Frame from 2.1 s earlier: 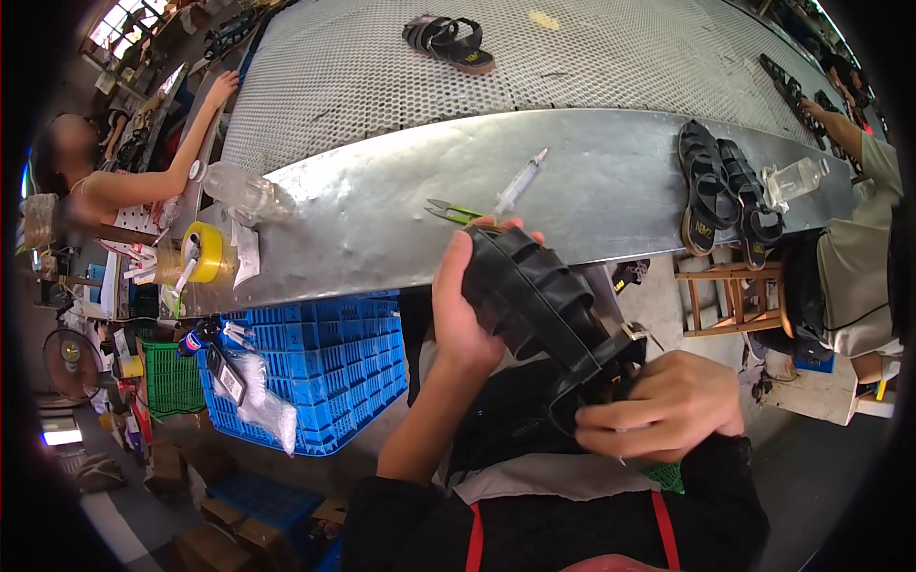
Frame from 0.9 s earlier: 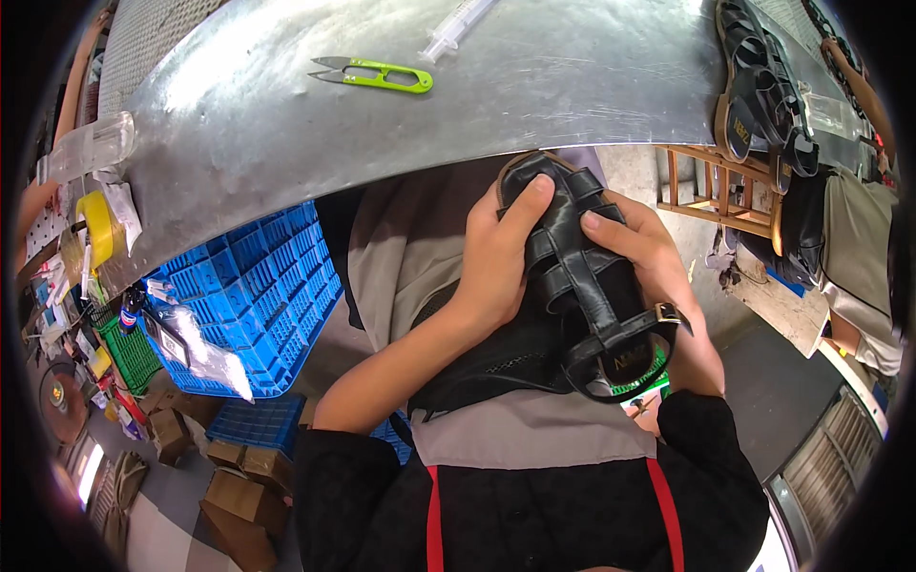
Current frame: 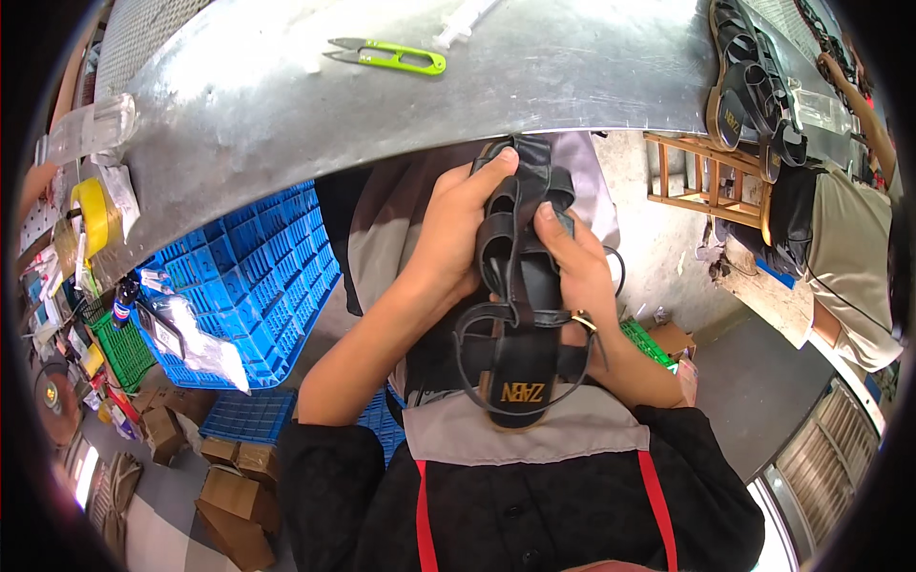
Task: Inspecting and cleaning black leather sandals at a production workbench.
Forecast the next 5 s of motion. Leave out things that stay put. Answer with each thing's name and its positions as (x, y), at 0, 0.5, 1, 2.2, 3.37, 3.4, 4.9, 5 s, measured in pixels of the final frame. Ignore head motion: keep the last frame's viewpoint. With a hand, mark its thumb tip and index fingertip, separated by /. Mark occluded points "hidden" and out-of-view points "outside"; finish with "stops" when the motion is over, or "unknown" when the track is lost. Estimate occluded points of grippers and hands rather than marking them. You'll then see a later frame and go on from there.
black leather sandal: (524, 275) (544, 278) (743, 246) (655, 210) (597, 267) (597, 271) (632, 240) (633, 242)
left hand: (512, 152)/(531, 174) (527, 156)/(560, 166) (539, 254)/(527, 246) (379, 312)/(393, 317) (410, 379)/(382, 364) (399, 402)/(371, 387) (355, 390)/(352, 398) (341, 362)/(347, 373)
right hand: (548, 204)/(518, 214) (588, 219)/(550, 193) (783, 220)/(757, 181) (707, 179)/(646, 138) (613, 214)/(579, 198) (613, 217)/(576, 199) (656, 191)/(621, 180) (653, 193)/(615, 181)

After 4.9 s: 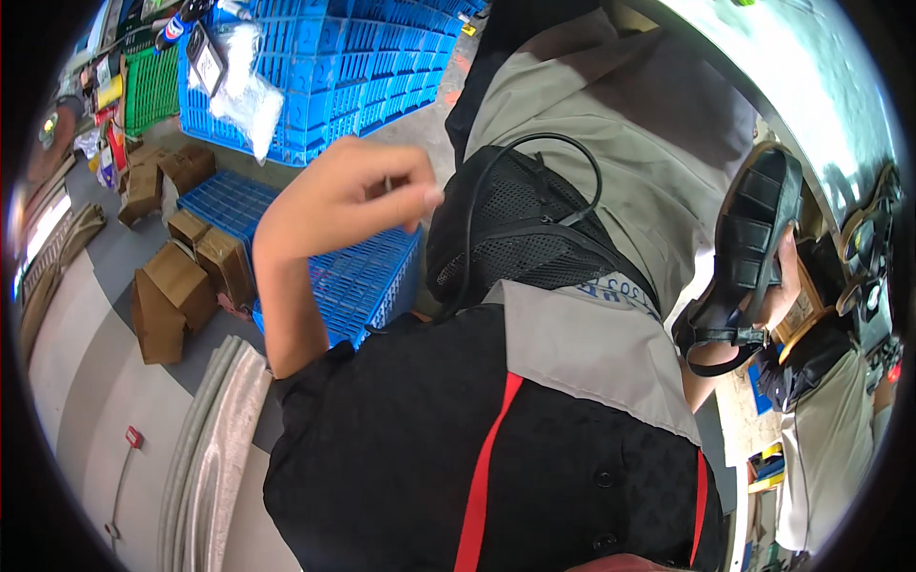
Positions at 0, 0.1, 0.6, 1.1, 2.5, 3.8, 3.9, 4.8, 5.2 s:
black leather sandal: (744, 255) (748, 256) (772, 242) (717, 208) (692, 200) (682, 297) (676, 286) (690, 230) (709, 213)
left hand: (432, 199)/(414, 210) (436, 160)/(427, 179) (412, 142)/(425, 161) (719, 102)/(712, 115) (733, 105)/(730, 126) (738, 234)/(729, 211) (725, 215)/(716, 198) (731, 133)/(718, 143) (726, 91)/(725, 117)
right hand: (790, 234)/(765, 203) (791, 232)/(764, 199) (806, 215)/(781, 198) (755, 170)/(727, 148) (740, 168)/(716, 150) (709, 303)/(727, 241) (695, 323)/(714, 253) (728, 167)/(708, 179) (757, 141)/(731, 156)

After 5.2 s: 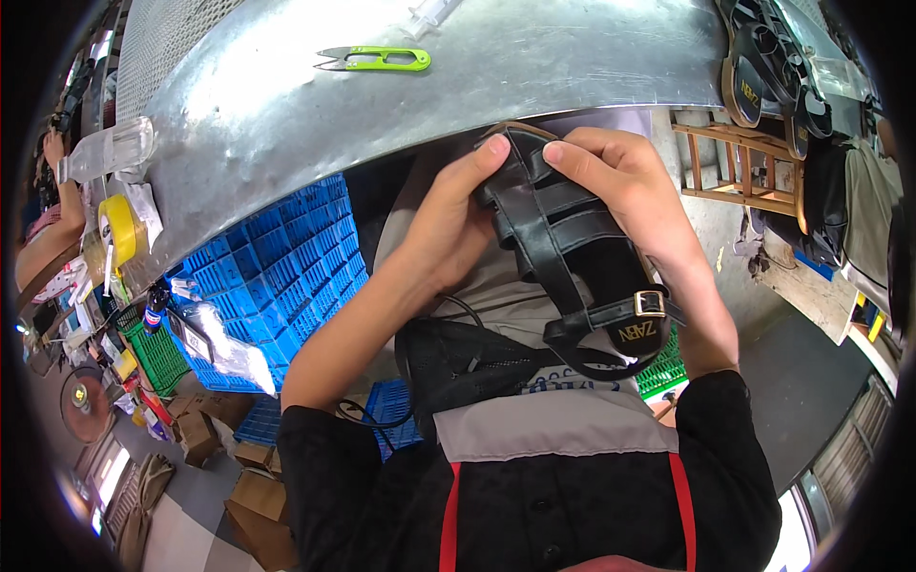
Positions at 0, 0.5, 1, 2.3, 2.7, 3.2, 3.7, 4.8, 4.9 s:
black leather sandal: (572, 246) (606, 257) (595, 263) (534, 262) (589, 285) (632, 195) (644, 172) (680, 182) (682, 189)
left hand: (498, 134)/(532, 144) (497, 136)/(548, 154) (493, 142)/(553, 165) (414, 208)/(427, 204) (524, 310)/(535, 247) (580, 249)/(570, 207) (599, 195)/(605, 177) unknown
right hand: (555, 146)/(555, 178) (544, 129)/(570, 185) (537, 144)/(578, 195) (648, 317)/(626, 231) (691, 267)/(690, 212) (616, 268)/(625, 182) (633, 166)/(631, 141) (640, 185)/(632, 163) (635, 193)/(626, 177)

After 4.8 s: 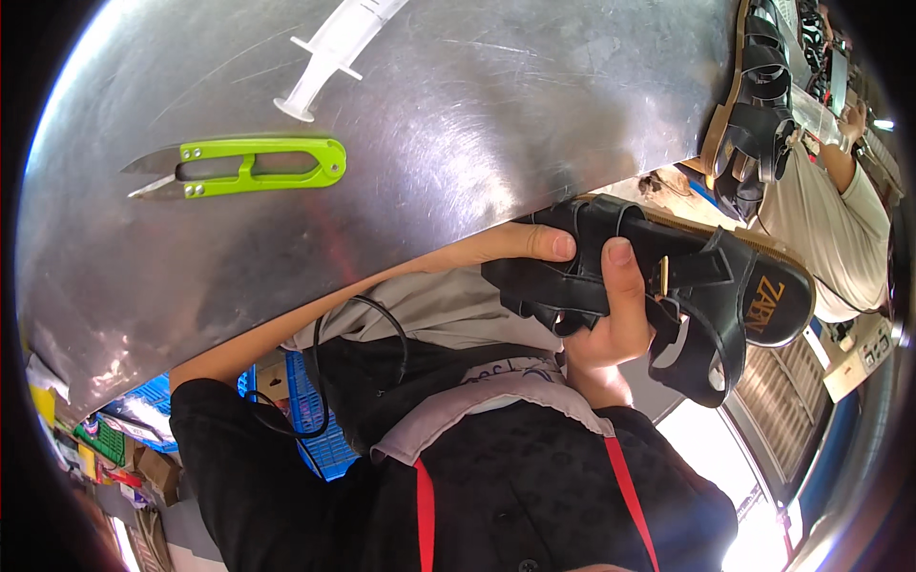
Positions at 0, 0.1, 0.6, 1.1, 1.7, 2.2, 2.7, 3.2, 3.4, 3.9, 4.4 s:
black leather sandal: (644, 279) (633, 267) (601, 284) (645, 387) (665, 413) (688, 312) (678, 297) (628, 297) (667, 428) (681, 483) (657, 475)
right hand: (597, 260)/(597, 244) (588, 263)/(583, 249) (566, 246)/(579, 211) (631, 231)/(618, 175) (586, 257)/(587, 207) (612, 187)/(604, 174) (562, 201)/(574, 181) (537, 185)/(535, 169) (604, 228)/(571, 193) (617, 269)/(574, 229) (628, 245)/(565, 230)

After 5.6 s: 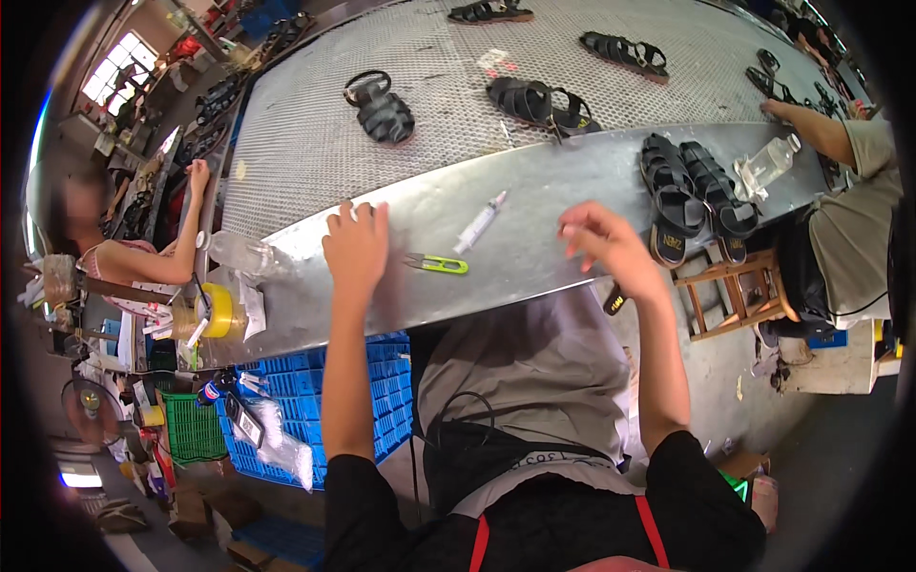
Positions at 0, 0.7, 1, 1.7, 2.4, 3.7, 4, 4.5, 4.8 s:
black leather sandal: (541, 107) (499, 104) (528, 344) (572, 379) (570, 396) (593, 342) (568, 367) (564, 368) (565, 311)
left hand: (385, 214)/(362, 202) (393, 213)/(409, 207) (485, 296)/(464, 264) (533, 320)/(548, 321) (542, 314)/(555, 322) (531, 356)/(541, 331) (510, 368)/(512, 334) (502, 369)/(505, 340) (515, 375)/(540, 363)
right hand: (570, 237)/(562, 232) (527, 129)/(538, 125) (572, 452)/(570, 439) (566, 327)/(562, 344) (569, 329)/(567, 348) (674, 315)/(668, 292) (645, 357)/(647, 318) (635, 364)/(634, 320) (661, 318)/(619, 265)

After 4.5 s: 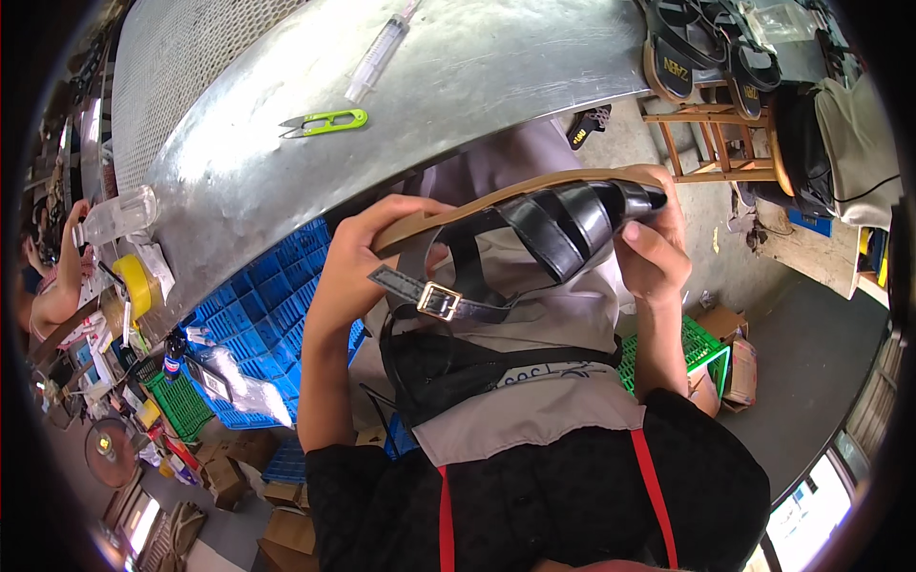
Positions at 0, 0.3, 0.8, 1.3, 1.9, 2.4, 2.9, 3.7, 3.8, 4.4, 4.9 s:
black leather sandal: (530, 236) (525, 157) (466, 247) (500, 320) (543, 259) (591, 210) (597, 189) (616, 149) (617, 143) (612, 148) (614, 154)
left hand: (442, 254)/(438, 209) (456, 276)/(494, 241) (374, 238)/(397, 214) (420, 342)/(467, 287) (486, 279)/(492, 255) (529, 254)/(529, 208) (541, 221)/(542, 180) (551, 141)/(598, 160) (552, 143)/(602, 162) (561, 151)/(591, 147) (554, 143)/(586, 145)
right hand: (634, 234)/(624, 167) (691, 180)/(606, 86) (561, 297)/(547, 213) (583, 278)/(567, 237) (722, 157)/(701, 133) (627, 291)/(585, 221) (579, 194)/(575, 162) (591, 121)/(626, 92) (593, 120)/(613, 95) (613, 121)/(614, 102) (612, 118)/(625, 101)

